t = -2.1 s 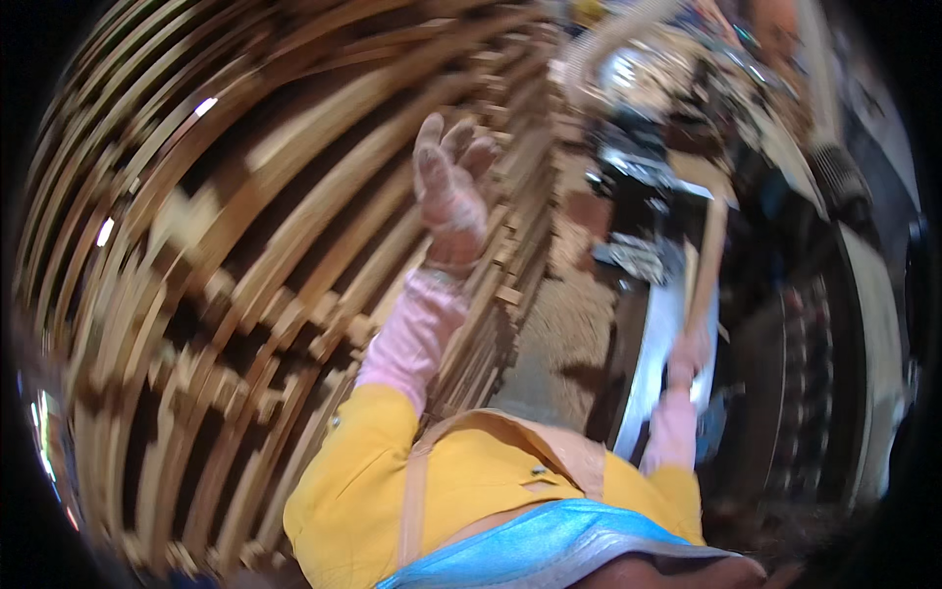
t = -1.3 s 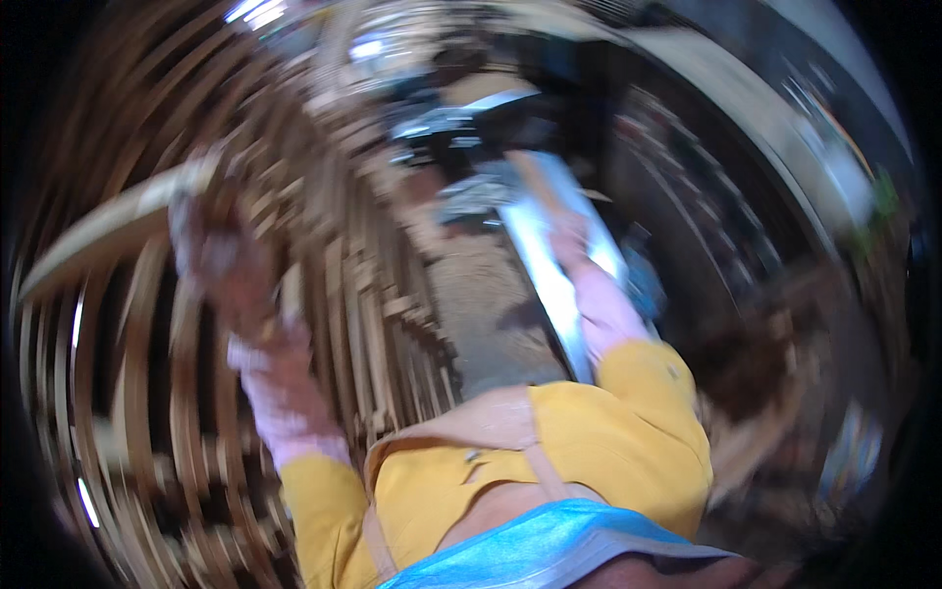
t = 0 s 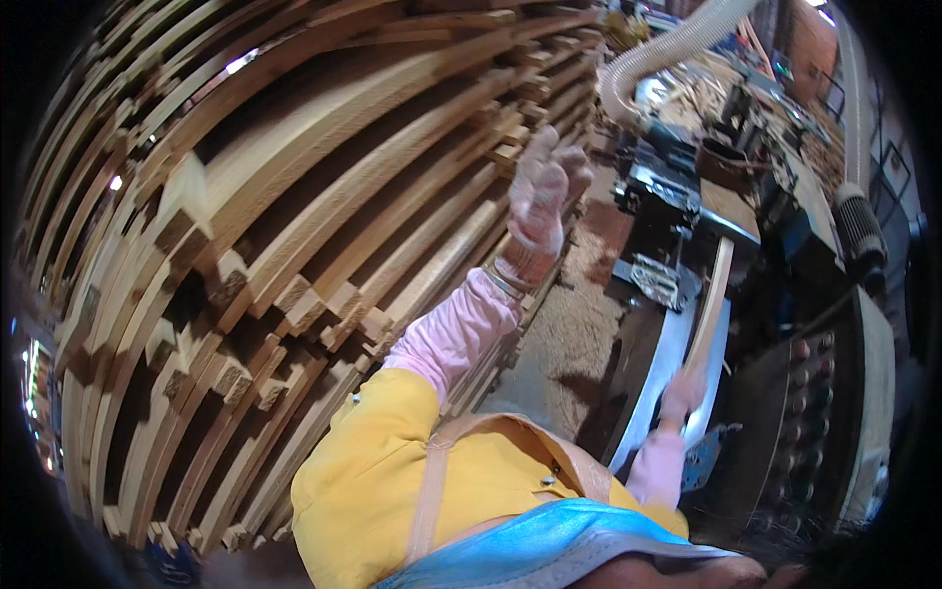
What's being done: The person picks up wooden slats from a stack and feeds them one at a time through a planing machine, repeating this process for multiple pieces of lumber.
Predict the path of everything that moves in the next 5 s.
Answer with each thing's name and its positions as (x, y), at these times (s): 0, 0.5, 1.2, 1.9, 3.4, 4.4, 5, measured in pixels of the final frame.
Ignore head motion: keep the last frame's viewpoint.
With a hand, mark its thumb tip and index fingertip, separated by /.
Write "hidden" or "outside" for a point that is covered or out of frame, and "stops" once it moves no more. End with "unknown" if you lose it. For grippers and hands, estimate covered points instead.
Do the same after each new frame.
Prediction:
pair of wooden slats: (712, 309) (700, 352) hidden hidden hidden hidden hidden
pair of wooden slats: hidden hidden (574, 154) (724, 329) (729, 324) hidden hidden
pair of wooden slats: hidden hidden hidden hidden (657, 154) (701, 358) (708, 324)
left hand: (549, 172)/(555, 133) (601, 61)/(564, 1) (643, 239)/(649, 232) (662, 139)/(686, 96) (669, 277)/(679, 284) outside (565, 23)/outside
right hand: (683, 372)/(700, 361) (677, 409)/(684, 401) (691, 302)/(751, 269) (685, 400)/(712, 396) (644, 349)/(690, 303) (669, 418)/(683, 416) (679, 352)/(686, 351)

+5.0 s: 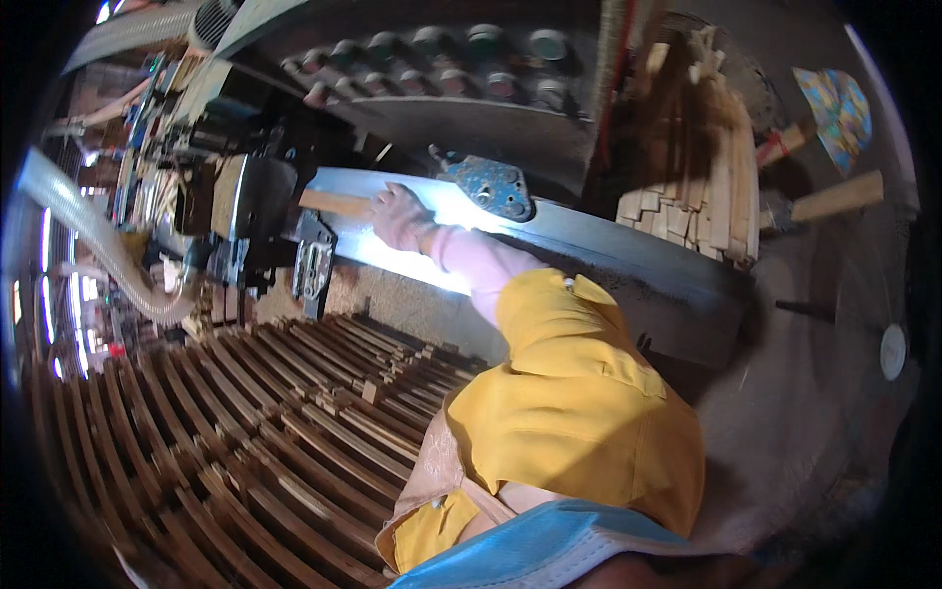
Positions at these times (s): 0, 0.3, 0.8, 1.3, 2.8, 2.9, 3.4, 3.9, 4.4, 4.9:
pair of wooden slats: hidden (194, 425) (385, 260) (327, 196) (297, 221) (297, 221) hidden hidden hidden hidden
pair of wooden slats: hidden hidden hidden hidden hidden hidden (291, 301) (353, 170) (386, 221) (359, 208)
left hand: (130, 468)/(104, 454) (239, 417)/(218, 390) (451, 316)/(453, 276) (295, 370)/(267, 334) outside (145, 516)/(136, 511) (349, 319)/(349, 270) (251, 361)/(223, 324) (142, 515)/(148, 539) (161, 524)/(155, 529)
right hand: (377, 231)/(380, 216) (307, 288)/(281, 262) (515, 310)/(501, 261) (404, 218)/(396, 195) (282, 292)/(253, 272) (247, 344)/(210, 303) (447, 319)/(409, 269) (446, 210)/(439, 180) (487, 238)/(471, 217) (414, 224)/(406, 210)

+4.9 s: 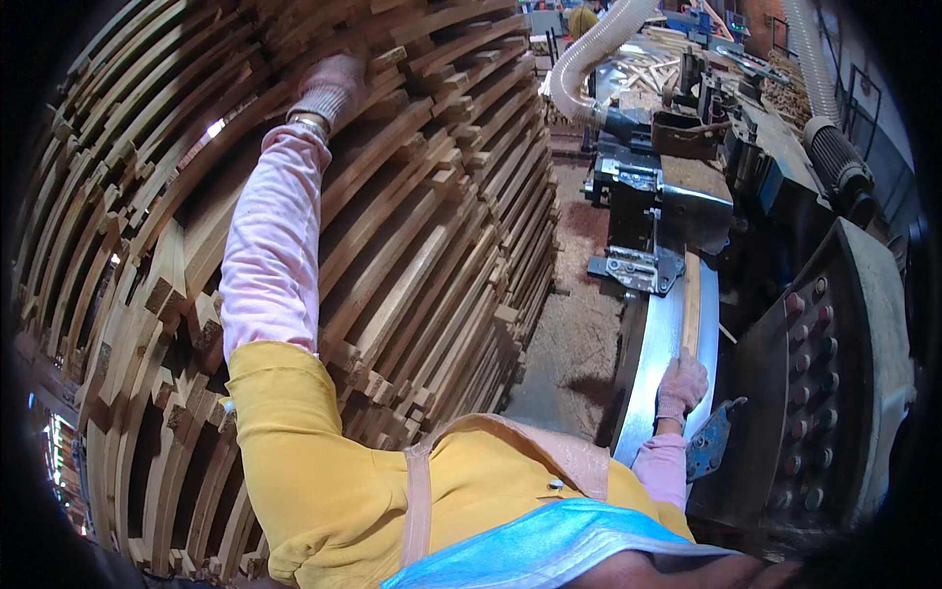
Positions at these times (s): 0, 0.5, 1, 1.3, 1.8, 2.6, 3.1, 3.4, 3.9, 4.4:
pair of wooden slats: (361, 71) (486, 106) (480, 167) (640, 319) (677, 397) (685, 268) (689, 342) (692, 307) (711, 298) hidden
pair of wooden slats: hidden (260, 148) (260, 148) (260, 148) (260, 148) (264, 154) (314, 148) (482, 122) (644, 302) (698, 305)
left hand: (374, 67)/(362, 57) (574, 145)/(575, 108) (545, 233)/(550, 221) (538, 136)/(543, 92) (470, 159)/(449, 119) (366, 115)/(324, 111) (460, 194)/(458, 173) (559, 262)/(545, 222) (608, 393)/(625, 368) (560, 217)/(563, 201)
right hand: (677, 362)/(688, 353) (693, 196)/(679, 174) (574, 302)/(588, 244) (627, 445)/(664, 421) (627, 501)/(668, 492) (673, 362)/(696, 346) (666, 423)/(686, 410) (668, 354)/(688, 338) (608, 432)/(644, 410) (665, 398)/(687, 375)

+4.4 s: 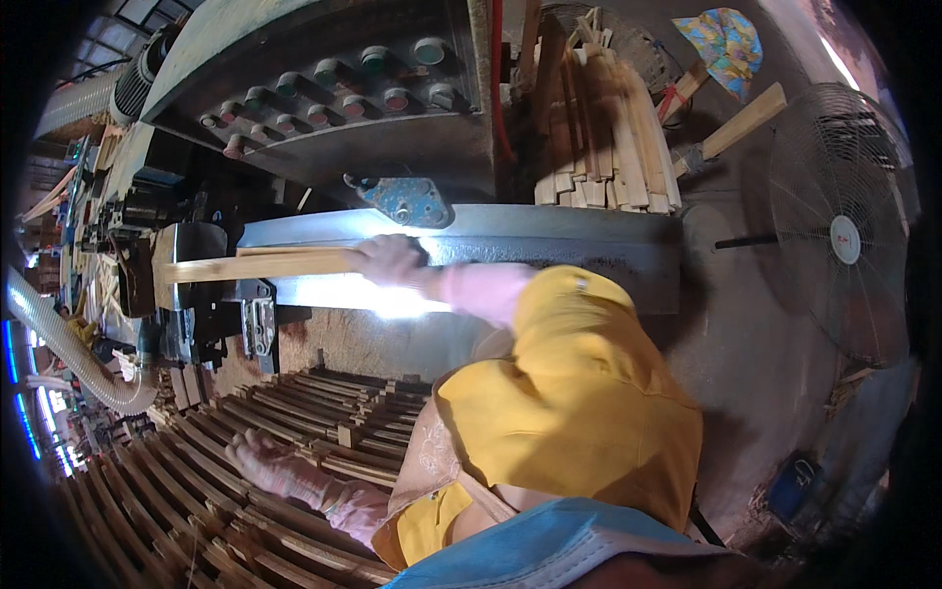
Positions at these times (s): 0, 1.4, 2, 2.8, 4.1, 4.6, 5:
pair of wooden slats: hidden hidden hidden (222, 368) (329, 262) (272, 248) (265, 236)
left hand: (238, 442)/(226, 437) outside (193, 567)/(187, 561) (426, 358)/(402, 340) (165, 531)/(147, 536) outside (216, 448)/(208, 434)
right hand: (372, 267)/(343, 251) (324, 305)/(313, 287) (384, 303)/(368, 286) (363, 368)/(332, 319) (438, 263)/(425, 261) (305, 269)/(305, 259) (257, 417)/(188, 351)

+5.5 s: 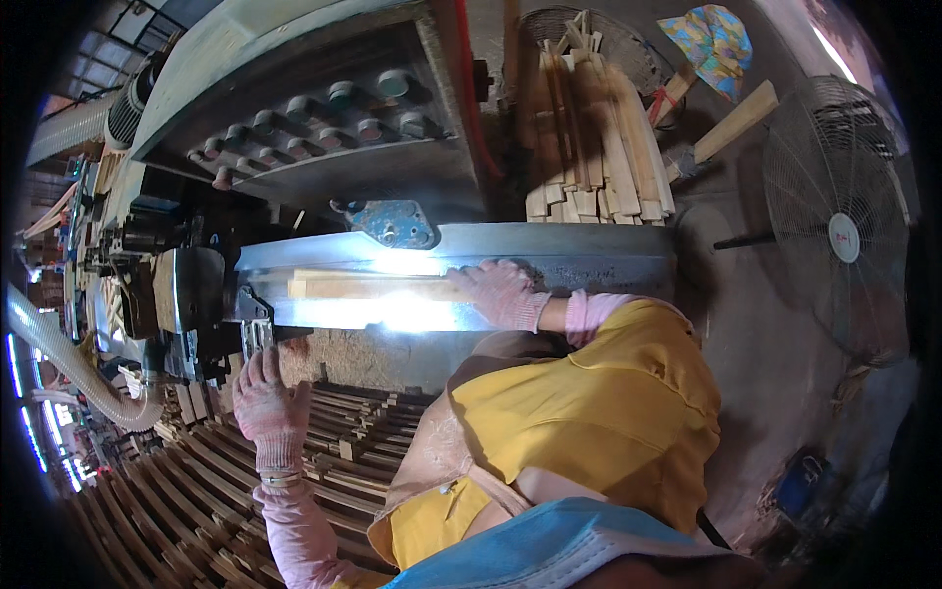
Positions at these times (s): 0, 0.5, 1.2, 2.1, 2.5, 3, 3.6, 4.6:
pair of wooden slats: (383, 286) (221, 271) (298, 286) hidden hidden hidden hidden hidden
pair of wooden slats: hidden hidden hidden (291, 340) (241, 273) (326, 291) (279, 273) hidden
pair of wooden slats: hidden hidden hidden hidden hidden hidden outside (388, 278)
left hand: (303, 384)/(266, 348) (218, 451)/(186, 434) outside (326, 387)/(296, 351) (273, 444)/(237, 416) (252, 475)/(217, 448) outside (346, 376)/(329, 340)
right hand: (472, 299)/(452, 272) (288, 268)/(273, 255) (387, 288)/(369, 283) (418, 334)/(388, 303) (344, 285)/(330, 253) (454, 306)/(441, 292) (329, 280)/(317, 269) (499, 306)/(477, 271)

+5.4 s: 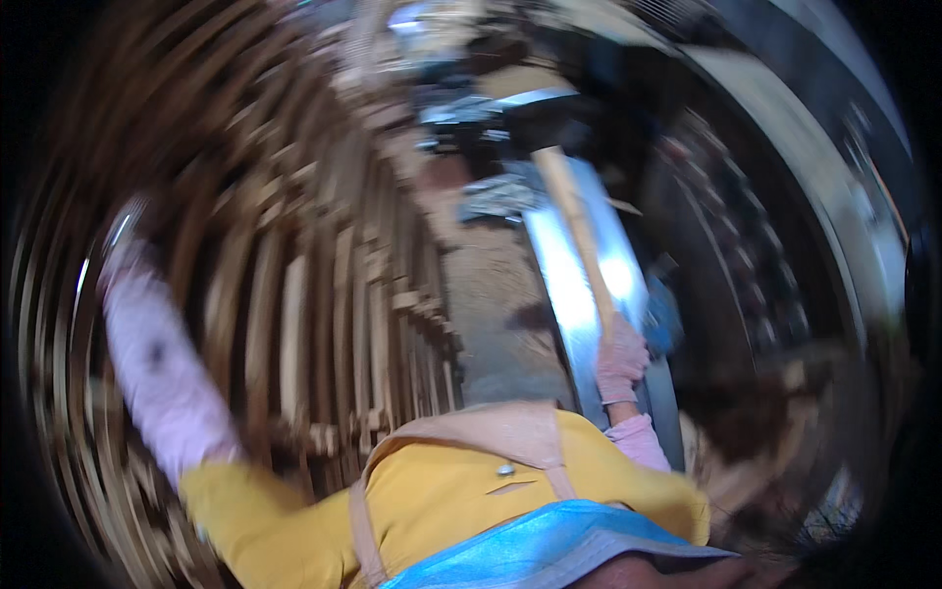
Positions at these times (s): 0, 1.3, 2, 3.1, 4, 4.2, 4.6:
pair of wooden slats: hidden (582, 297) (554, 192) hidden hidden hidden hidden
pair of wooden slats: hidden hidden (164, 351) (202, 321) (499, 253) (597, 324) (547, 142)
left hand: (189, 197)/(171, 170) (525, 311)/(553, 272) (342, 215)/(297, 187) (263, 239)/(252, 218) (577, 351)/(579, 333) (558, 331)/(562, 298) (168, 389)/(143, 297)
right hand: (608, 339)/(617, 323) (605, 379)/(608, 358) (581, 280)/(595, 247) (457, 206)/(471, 148) (602, 381)/(613, 333) (624, 416)/(650, 381) (587, 227)/(607, 209)

